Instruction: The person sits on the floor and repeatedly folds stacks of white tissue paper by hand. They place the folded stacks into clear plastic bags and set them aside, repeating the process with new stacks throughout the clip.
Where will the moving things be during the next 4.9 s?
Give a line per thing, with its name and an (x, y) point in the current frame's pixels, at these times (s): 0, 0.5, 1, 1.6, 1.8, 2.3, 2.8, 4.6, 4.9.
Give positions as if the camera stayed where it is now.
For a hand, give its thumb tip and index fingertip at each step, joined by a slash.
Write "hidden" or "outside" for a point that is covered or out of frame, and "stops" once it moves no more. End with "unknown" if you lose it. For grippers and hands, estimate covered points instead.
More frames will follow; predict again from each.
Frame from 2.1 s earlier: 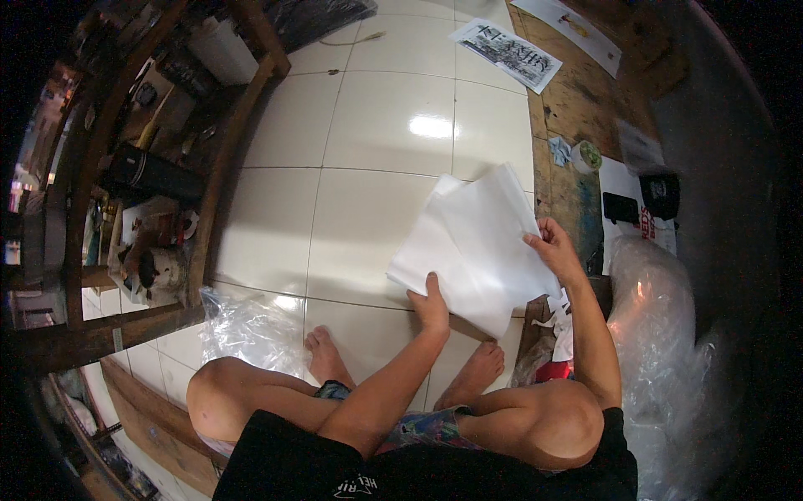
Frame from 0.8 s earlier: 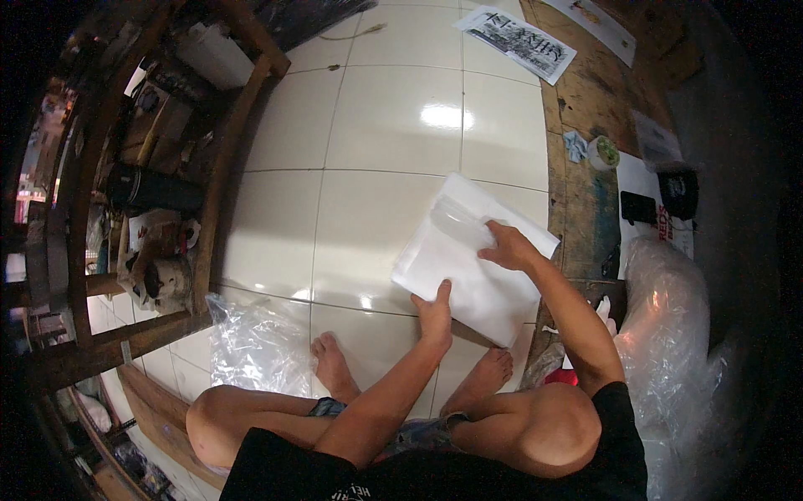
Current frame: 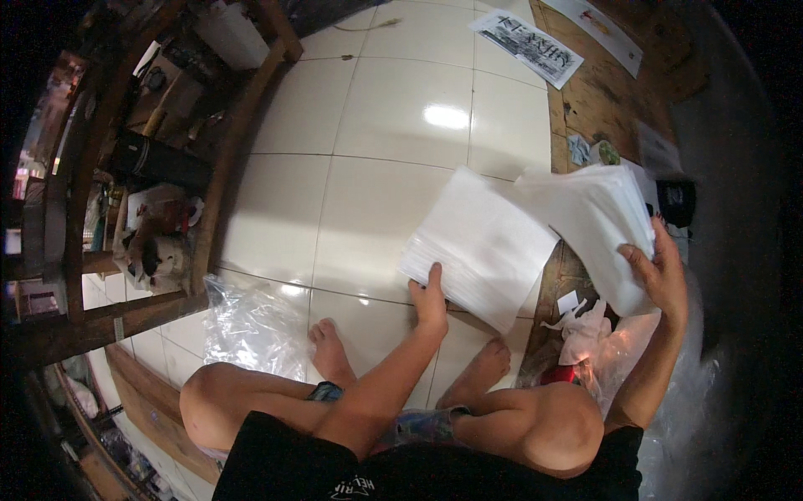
stack of white tissue paper: (602, 232) (533, 201) (489, 246) (596, 190) (527, 196) (484, 260) (486, 256) (494, 231) (492, 233)
stack of white tissue paper: (479, 248) (458, 287) (456, 307) (480, 266) (477, 287) hidden hidden hidden hidden
left hand: (436, 265)/(424, 268) (428, 237)/(405, 217) (426, 269)/(413, 256) (437, 281)/(428, 263) (441, 283)/(431, 261) (424, 271)/(433, 275) (432, 264)/(437, 269) (465, 250)/(476, 236) (492, 267)/(474, 241)
right hand: (621, 250)/(634, 223) (579, 221)/(569, 211) (505, 270)/(510, 263) (577, 228)/(592, 208) (529, 252)/(529, 229) (484, 308)/(479, 271) (475, 309)/(478, 270) (492, 273)/(517, 226) (488, 271)/(503, 229)

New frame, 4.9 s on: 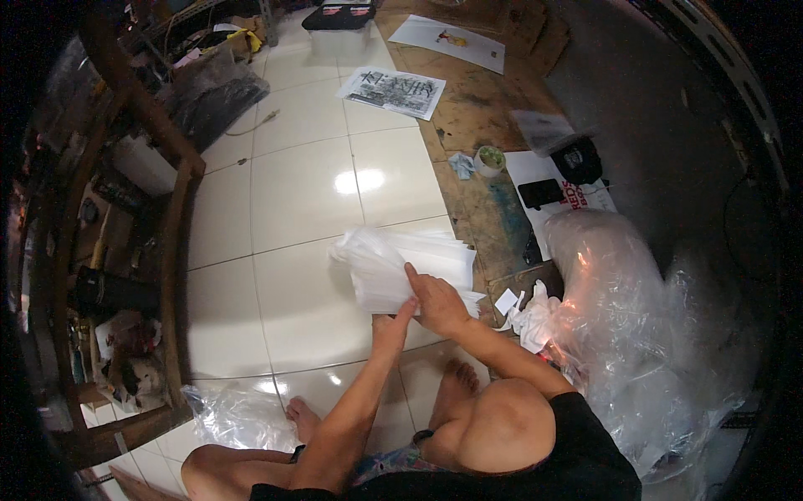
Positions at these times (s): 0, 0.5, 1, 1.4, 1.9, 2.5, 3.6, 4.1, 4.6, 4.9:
stack of white tissue paper: (404, 269) (399, 258) (436, 225) (418, 306) (418, 304) (426, 250) (431, 245) (425, 245) (431, 247) (433, 264)
left hand: (413, 298)/(394, 282) (406, 275)/(396, 265) (341, 271)/(348, 263) (363, 292)/(387, 290) (386, 319)/(365, 307) (387, 287)/(384, 282) (395, 276)/(382, 264) (392, 276)/(380, 264) (401, 276)/(392, 265) (408, 281)/(393, 267)
right hand: (417, 303)/(410, 262) (428, 280)/(414, 240) (485, 246)/(480, 204) (461, 286)/(456, 275) (446, 294)/(458, 275) (449, 287)/(465, 268) (440, 301)/(449, 281) (439, 300)/(446, 280) (437, 296)/(443, 277) (439, 319)/(442, 298)

